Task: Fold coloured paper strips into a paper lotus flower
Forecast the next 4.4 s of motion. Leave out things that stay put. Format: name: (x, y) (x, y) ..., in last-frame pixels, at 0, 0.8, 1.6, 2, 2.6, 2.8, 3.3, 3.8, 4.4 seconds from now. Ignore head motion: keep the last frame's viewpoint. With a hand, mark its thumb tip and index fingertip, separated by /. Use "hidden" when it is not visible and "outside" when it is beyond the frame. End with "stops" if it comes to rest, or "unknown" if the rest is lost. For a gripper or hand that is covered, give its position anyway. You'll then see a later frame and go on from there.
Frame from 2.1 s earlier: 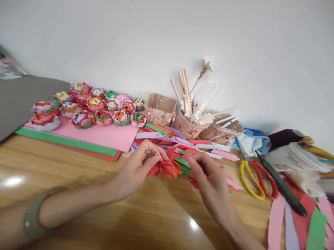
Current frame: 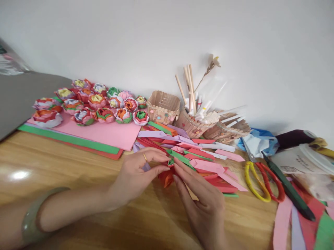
red and orange paper lotus flower: (168, 176) (170, 179) (171, 192) (169, 189) (169, 184) (169, 183) (168, 184) (173, 184) (171, 176)
left hand: (167, 166)/(169, 162) (173, 172)/(171, 171) (175, 177)/(169, 172) (173, 175)/(168, 170) (167, 167)/(168, 172) (170, 169)/(168, 168) (167, 171)/(164, 172) (174, 168)/(172, 165) (168, 163)/(169, 168)
right hand: (178, 177)/(169, 164) (178, 175)/(175, 182) (175, 173)/(179, 176) (173, 172)/(177, 174) (175, 171)/(171, 173) (175, 169)/(172, 175) (175, 173)/(171, 179) (181, 171)/(174, 175) (179, 169)/(180, 183)

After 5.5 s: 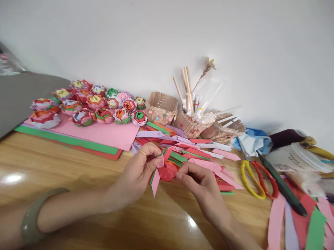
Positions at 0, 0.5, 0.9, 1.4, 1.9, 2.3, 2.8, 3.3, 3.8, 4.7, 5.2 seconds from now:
red and orange paper lotus flower: (167, 171) (177, 169) (176, 182) (170, 181) (171, 180) (171, 180) (170, 182) (171, 182) (168, 184) (167, 187) (167, 187)
left hand: (159, 156)/(160, 162) (169, 155)/(164, 159) (169, 169)/(168, 170) (169, 170)/(168, 165) (170, 172)/(169, 167) (171, 172)/(171, 170) (173, 174)/(170, 172) (173, 173)/(170, 167) (174, 177)/(169, 174) (171, 174)/(171, 177) (171, 175)/(171, 176)
right hand: (175, 172)/(180, 184) (189, 156)/(185, 158) (178, 166)/(176, 163) (174, 169)/(173, 168) (176, 171)/(175, 169) (176, 173)/(174, 172) (175, 174)/(172, 172) (175, 174)/(173, 172) (177, 175)/(178, 184) (173, 178)/(179, 183) (173, 178)/(180, 183)

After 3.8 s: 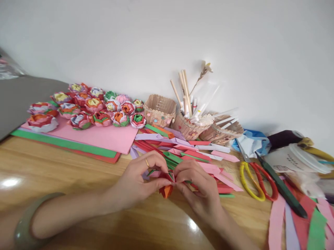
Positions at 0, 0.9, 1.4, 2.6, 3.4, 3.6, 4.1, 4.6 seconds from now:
red and orange paper lotus flower: (166, 187) (166, 191) (165, 191) (166, 200) (166, 189) (165, 190) (163, 189) (169, 174)
left hand: (172, 180)/(167, 178) (169, 178)/(169, 180) (169, 178)/(169, 180) (170, 180)/(167, 176) (168, 174)/(164, 175) (166, 174)/(164, 177) (160, 177)/(160, 180) (166, 163)/(165, 167)
right hand: (175, 178)/(176, 188) (171, 182)/(177, 187) (171, 182)/(178, 187) (169, 177)/(169, 181) (173, 171)/(168, 172) (171, 176)/(166, 177) (172, 177)/(169, 183) (181, 170)/(178, 174)

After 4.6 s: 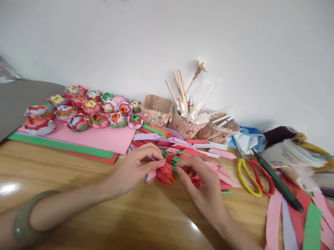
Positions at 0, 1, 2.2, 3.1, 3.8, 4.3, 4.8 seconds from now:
red and orange paper lotus flower: (166, 172) (161, 168) (166, 183) (166, 183) (166, 182) (161, 206) (162, 195)
left hand: (163, 162)/(162, 166) (154, 156)/(154, 163) (169, 168)/(164, 166) (169, 181)/(169, 173) (169, 181)/(169, 178) (162, 181)/(158, 185) (167, 172)/(161, 173)
right hand: (178, 167)/(175, 172) (166, 172)/(172, 184) (169, 170)/(167, 165) (173, 177)/(173, 176) (172, 178)/(172, 179) (164, 188)/(171, 190) (167, 173)/(172, 178)

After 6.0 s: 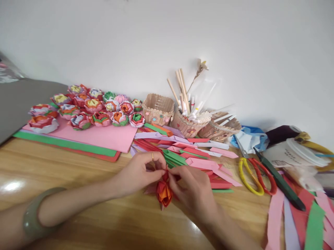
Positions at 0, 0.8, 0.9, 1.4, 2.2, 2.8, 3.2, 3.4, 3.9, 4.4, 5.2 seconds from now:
red and orange paper lotus flower: (164, 191) (163, 187) (164, 188) (164, 183) (167, 183) (166, 173) (165, 168) (164, 166) (163, 167) (163, 164) (166, 177)
left hand: (164, 171)/(164, 173) (167, 172)/(163, 170) (167, 173)/(163, 170) (164, 168)/(162, 169) (167, 168)/(168, 168) (162, 165)/(169, 167) (159, 158)/(160, 163) (157, 155)/(158, 160) (157, 154)/(159, 158) (159, 150)/(158, 155) (161, 160)/(166, 161)
right hand: (171, 173)/(167, 178) (168, 172)/(167, 177) (169, 173)/(166, 177) (171, 170)/(167, 177) (176, 168)/(172, 171) (171, 168)/(171, 179) (168, 165)/(171, 179) (167, 166)/(170, 179) (165, 167)/(170, 181) (175, 170)/(185, 188) (171, 164)/(171, 151)

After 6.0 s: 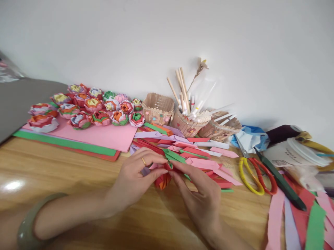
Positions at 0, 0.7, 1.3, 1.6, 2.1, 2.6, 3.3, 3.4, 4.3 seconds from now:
red and orange paper lotus flower: (163, 178) (166, 174) (165, 174) (163, 181) (161, 182) (161, 188) (162, 198) (161, 202) (165, 187)
left hand: (166, 168)/(168, 164) (166, 170)/(167, 167) (166, 169)/(164, 173) (168, 173)/(164, 172) (167, 172)/(161, 175) (167, 173)/(162, 171) (167, 172)/(165, 172) (168, 174)/(166, 176) (163, 169)/(161, 169)
right hand: (173, 171)/(169, 163) (175, 170)/(173, 170) (176, 172)/(172, 179) (172, 173)/(170, 172) (170, 171)/(172, 174) (169, 172)/(171, 175) (167, 170)/(167, 173) (166, 173)/(167, 177) (170, 170)/(169, 174)

